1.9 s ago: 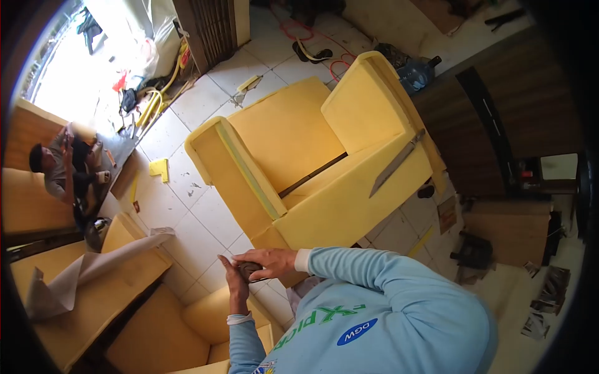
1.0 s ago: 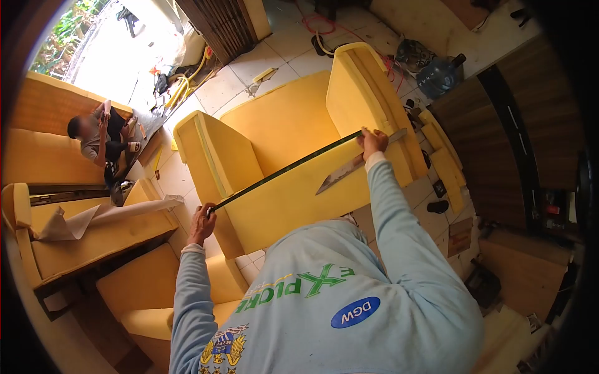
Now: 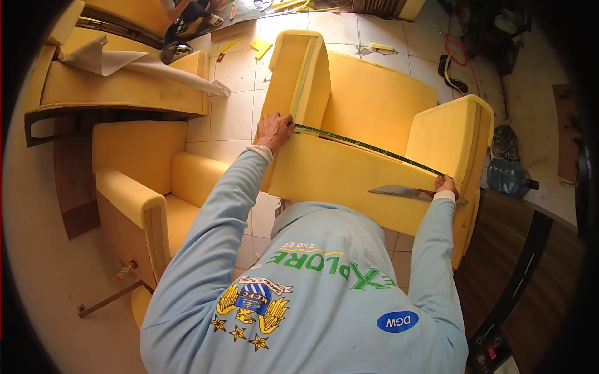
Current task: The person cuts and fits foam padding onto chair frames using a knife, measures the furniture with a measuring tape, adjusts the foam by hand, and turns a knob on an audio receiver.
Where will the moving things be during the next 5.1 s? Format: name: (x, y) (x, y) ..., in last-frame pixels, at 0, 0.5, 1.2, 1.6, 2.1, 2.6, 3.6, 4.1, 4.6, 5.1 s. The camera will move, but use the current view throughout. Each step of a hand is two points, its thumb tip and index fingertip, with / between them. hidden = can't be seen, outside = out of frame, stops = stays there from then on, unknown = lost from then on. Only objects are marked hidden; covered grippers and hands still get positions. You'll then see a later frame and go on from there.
dark tape measure with green tape: (286, 125) (286, 124) (290, 126) (265, 158) (261, 204) (251, 202) (265, 253) (251, 248) (162, 240) (145, 243)
long knife: (412, 193) (412, 193) (412, 193) (412, 193) (412, 193) (412, 193) (417, 180) (380, 151) (151, 219) (140, 227)
left hand: (292, 125)/(288, 123) (293, 127)/(290, 123) (293, 125)/(289, 124) (272, 159)/(269, 157) (265, 208)/(265, 202) (250, 206)/(252, 201) (267, 254)/(263, 252) (238, 245)/(248, 240) (153, 244)/(158, 243) (137, 242)/(137, 246)
right hand: (446, 174)/(445, 176) (444, 175)/(442, 179) (461, 164)/(455, 166) outside outside outside (450, 206)/(455, 191) (390, 217)/(395, 202) (199, 250)/(192, 237) (246, 242)/(242, 228)

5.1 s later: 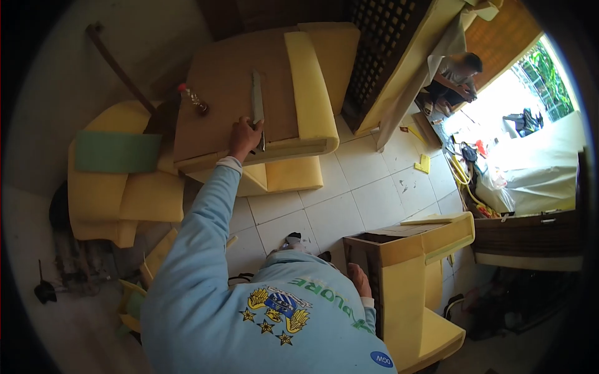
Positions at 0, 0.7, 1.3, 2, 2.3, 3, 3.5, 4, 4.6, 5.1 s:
dark tape measure with green tape: (251, 129) (234, 133) hidden hidden hidden (233, 138) stops
long knife: (257, 109) (257, 105) (292, 62) (294, 56) (293, 55) (292, 57) (289, 49) (292, 57) (291, 54) (294, 66)
left hand: (262, 123)/(248, 121) (237, 125)/(235, 117) (264, 77)/(261, 69) (283, 64)/(278, 55) (276, 67)/(269, 57) (189, 134)/(187, 127) (184, 136)/(174, 135) stops
right hand: (342, 275)/(351, 265) (256, 141)/(273, 121) (288, 92)/(295, 80) (294, 68)/(297, 56) (293, 66)/(296, 55) (291, 68)/(295, 56) (289, 63)/(292, 50) (291, 67)/(294, 55) (292, 67)/(294, 55) (293, 78)/(296, 64)

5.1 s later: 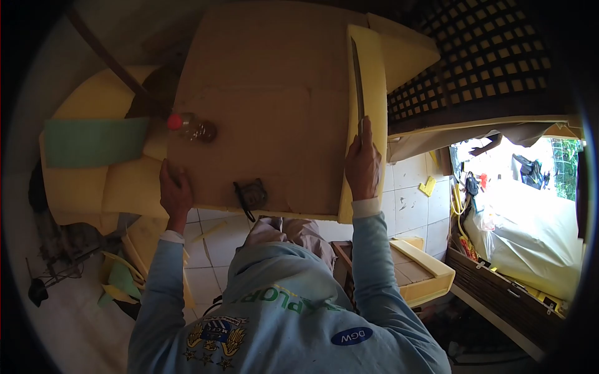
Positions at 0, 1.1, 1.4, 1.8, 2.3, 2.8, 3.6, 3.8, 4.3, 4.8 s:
long knife: (360, 103) (360, 145) (360, 169) (355, 191) (352, 219) (344, 247) (377, 273) (394, 214) (363, 68) (361, 96)
left hand: (182, 169)/(165, 160) (183, 170)/(171, 157) (184, 170)/(171, 158) (185, 171)/(171, 158) (185, 171)/(171, 159) (185, 172)/(172, 159) (341, 223)/(344, 217) (340, 220)/(341, 214) (346, 194)/(350, 170) (340, 185)/(341, 160)
right hand: (358, 133)/(369, 113) (354, 184)/(368, 162) (352, 209)/(367, 188) (347, 238)/(361, 218) (342, 268)/(354, 252) (333, 295)/(346, 282) (345, 329)/(359, 320) (363, 275)/(380, 262) (362, 99)/(372, 83) (358, 137)/(370, 116)

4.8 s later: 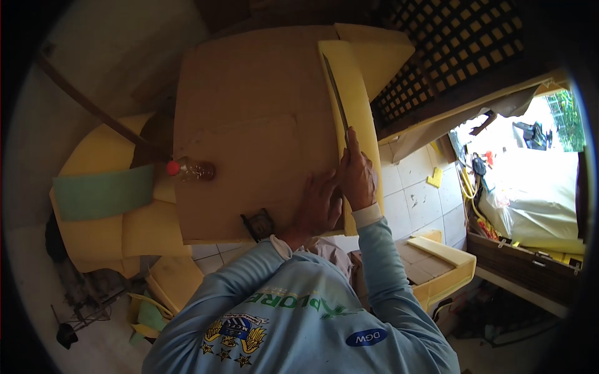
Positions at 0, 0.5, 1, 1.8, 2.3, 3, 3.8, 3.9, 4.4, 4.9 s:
long knife: (342, 114) (359, 206) (361, 273) (407, 327) (405, 330) (407, 304) (401, 316) (395, 323) (391, 328) (311, 180)
thin yellow foam strip: (332, 114) (332, 114) (332, 114) (349, 169) (336, 153) outside (403, 292) (328, 248) stops
left hand: (339, 202)/(336, 178) (332, 197)/(328, 173) (335, 198)/(331, 175) (349, 231)/(346, 227) (342, 148)/(334, 142) unknown
right hand: (347, 154)/(354, 131) (361, 256)/(371, 234) (359, 321)/(369, 306) (377, 357)/(391, 350) (366, 355)/(383, 351) (372, 335)/(390, 329) (369, 340)/(385, 333) (368, 345)/(382, 338) (379, 341)/(396, 331) (362, 328)/(377, 319)

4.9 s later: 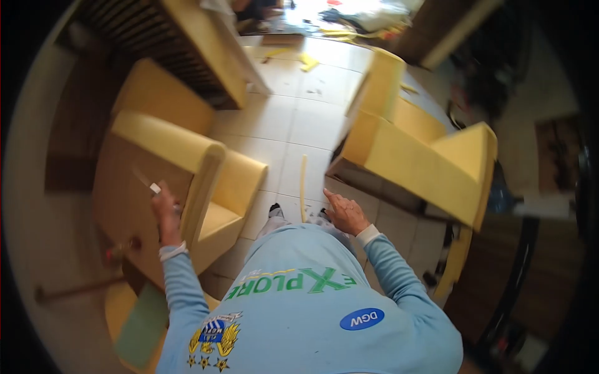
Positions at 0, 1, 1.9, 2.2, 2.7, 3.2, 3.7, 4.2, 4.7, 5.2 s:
long knife: (152, 185) (141, 192) stops
left hand: (165, 181)/(172, 193) (168, 225)/(151, 227) (165, 226)/(144, 235) (140, 223)/(125, 240) (131, 189)/(107, 192) (58, 224)/(88, 61) unknown
right hand: (328, 213)/(327, 190) (363, 247)/(368, 238) (361, 245)/(366, 239) (347, 230)/(352, 224) (342, 236)/(348, 230) (341, 241)/(347, 235) (338, 275)/(345, 271) (343, 252)/(348, 247) (363, 236)/(366, 230) (407, 121)/(403, 121)

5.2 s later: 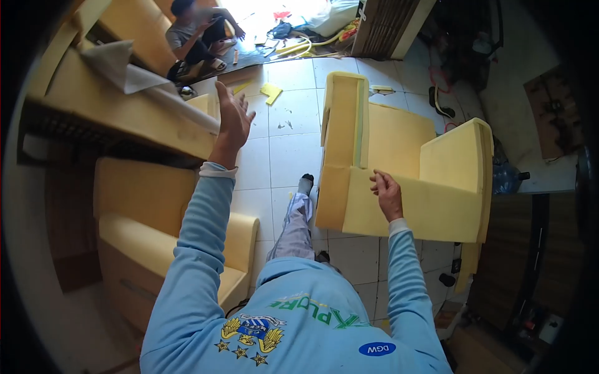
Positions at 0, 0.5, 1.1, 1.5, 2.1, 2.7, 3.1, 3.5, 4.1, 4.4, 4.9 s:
left hand: (216, 85)/(231, 89) (308, 65)/(306, 80) (331, 65)/(323, 78) (321, 71)/(319, 82) (343, 80)/(341, 79) (341, 74)/(338, 71) (339, 68)/(325, 76) (326, 63)/(319, 77) (330, 80)/(335, 91) (318, 165)/(315, 167) (264, 261)/(260, 255)
right hand: (378, 176)/(375, 172) (390, 74)/(386, 89) (358, 67)/(360, 70) (334, 80)/(341, 79) (347, 81)/(348, 81) (351, 79)/(350, 76) (360, 71)/(364, 78) (361, 82)/(361, 89) (360, 142)/(375, 136) (377, 201)/(395, 188) (365, 223)/(382, 208)

